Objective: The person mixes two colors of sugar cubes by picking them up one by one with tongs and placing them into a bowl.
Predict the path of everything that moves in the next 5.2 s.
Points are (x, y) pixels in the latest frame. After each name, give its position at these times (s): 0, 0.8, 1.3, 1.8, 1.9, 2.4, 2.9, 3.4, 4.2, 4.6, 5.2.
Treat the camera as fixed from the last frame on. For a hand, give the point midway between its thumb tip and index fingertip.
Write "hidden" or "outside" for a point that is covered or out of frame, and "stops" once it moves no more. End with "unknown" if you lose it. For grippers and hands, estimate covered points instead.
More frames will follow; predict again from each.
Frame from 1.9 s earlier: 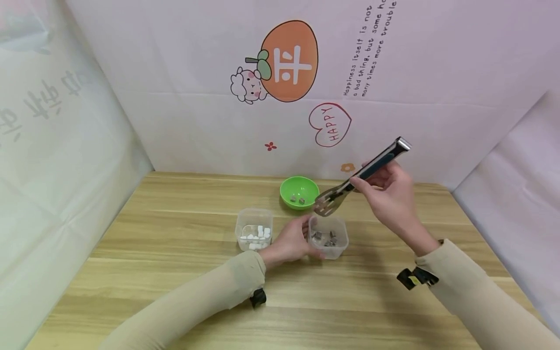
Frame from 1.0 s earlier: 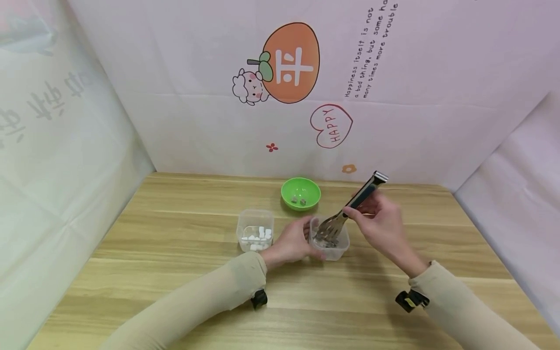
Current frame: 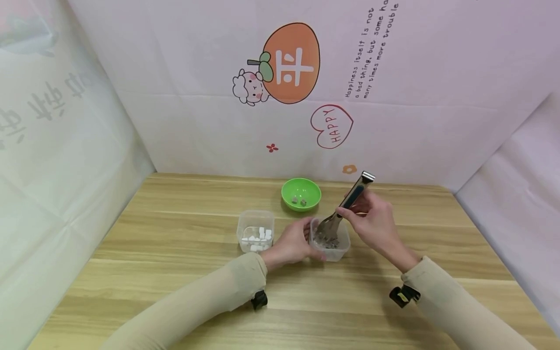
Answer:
metal tongs with dark teal grip: (345, 207) (350, 205) (344, 207) (339, 204) (340, 203) (346, 202) (337, 207) (344, 204) (362, 184) (350, 172) (329, 164)
brown sugar cube: hidden hidden hidden hidden hidden hidden hidden hidden (324, 218) (314, 205) (303, 198)
right hand: (347, 206) (352, 203) (347, 206) (340, 201) (342, 201) (347, 202) (338, 208) (345, 202) (364, 180) (352, 167) (331, 160)

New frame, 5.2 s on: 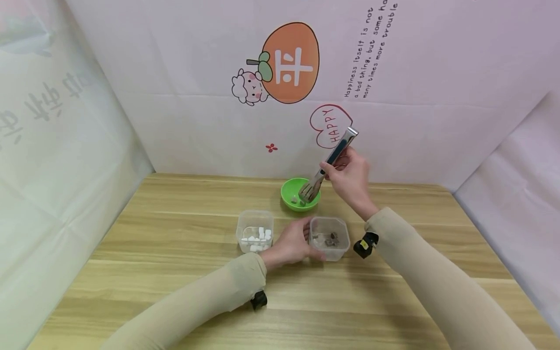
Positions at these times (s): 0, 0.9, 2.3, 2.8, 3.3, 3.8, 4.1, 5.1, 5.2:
metal tongs with dark teal grip: (329, 164) (322, 163) (356, 199) (346, 207) (339, 206) stops
right hand: (331, 160) (325, 159) (358, 199) (349, 206) (340, 205) stops

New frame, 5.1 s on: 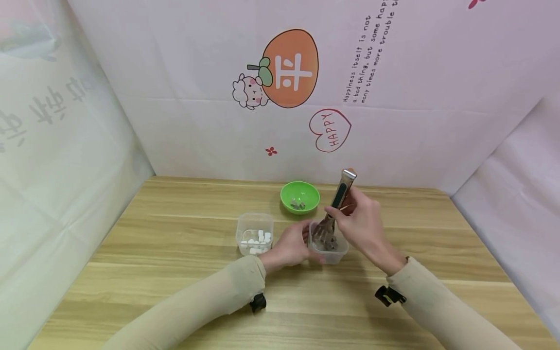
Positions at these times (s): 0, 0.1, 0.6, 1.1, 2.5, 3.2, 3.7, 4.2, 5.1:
metal tongs with dark teal grip: (336, 207) (336, 207) (345, 205) (355, 205) (367, 189) (350, 167) (335, 166) (331, 168) (345, 171)
brown sugar cube: hidden hidden hidden hidden (324, 223) (311, 198) (303, 197) (303, 201) hidden
right hand: (337, 206) (338, 206) (348, 203) (358, 202) (373, 184) (355, 162) (340, 160) (335, 163) (349, 165)

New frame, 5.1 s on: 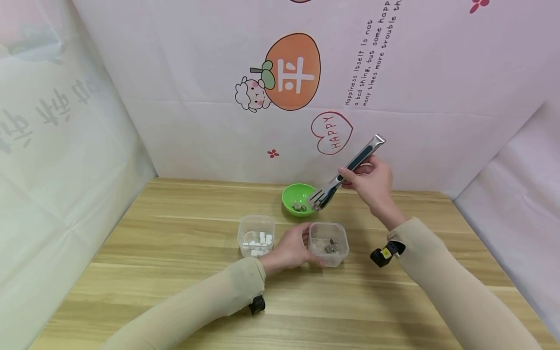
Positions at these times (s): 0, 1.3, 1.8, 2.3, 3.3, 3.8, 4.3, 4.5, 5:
metal tongs with dark teal grip: (347, 173) (347, 209) (342, 212) (342, 209) (348, 208) (360, 202) (363, 186) (359, 182) (350, 172)
brown sugar cube: hidden hidden hidden hidden hidden (324, 231) (324, 220) (321, 215) (314, 203)
right hand: (351, 167) (351, 208) (345, 212) (344, 208) (351, 205) (365, 197) (369, 182) (364, 177) (353, 165)

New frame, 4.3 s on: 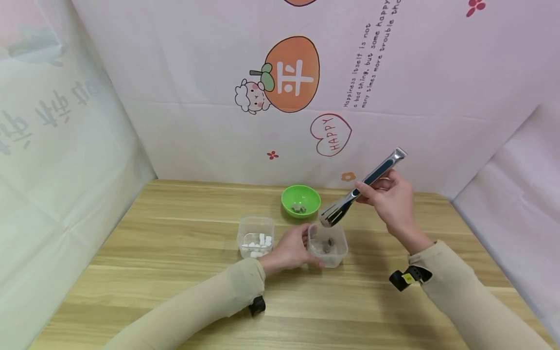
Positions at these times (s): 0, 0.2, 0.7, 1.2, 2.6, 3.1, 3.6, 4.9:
metal tongs with dark teal grip: (362, 188) (358, 184) (349, 173) (337, 169) (341, 171) (355, 183) (354, 197) (345, 212)
brown sugar cube: (323, 221) (320, 216) (313, 204) (305, 199) hidden hidden hidden hidden
right hand: (367, 183) (363, 179) (352, 166) (340, 162) (345, 165) (358, 179) (356, 194) (347, 210)

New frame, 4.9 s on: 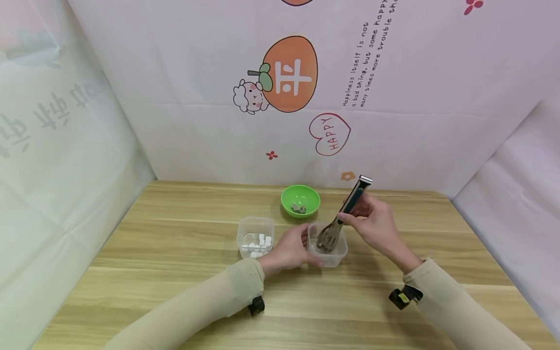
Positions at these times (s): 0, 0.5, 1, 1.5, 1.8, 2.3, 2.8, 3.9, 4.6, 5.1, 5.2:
metal tongs with dark teal grip: (345, 212) (345, 212) (346, 211) (353, 205) (357, 199) (357, 183) (346, 170) (325, 166) (329, 166) (344, 172) (347, 176)
brown sugar cube: hidden hidden hidden (324, 241) (325, 233) (324, 218) (315, 203) (302, 198) (300, 207) hidden hidden
right hand: (347, 210) (345, 211) (348, 210) (357, 203) (361, 196) (361, 179) (349, 165) (328, 162) (332, 162) (346, 167) (349, 171)

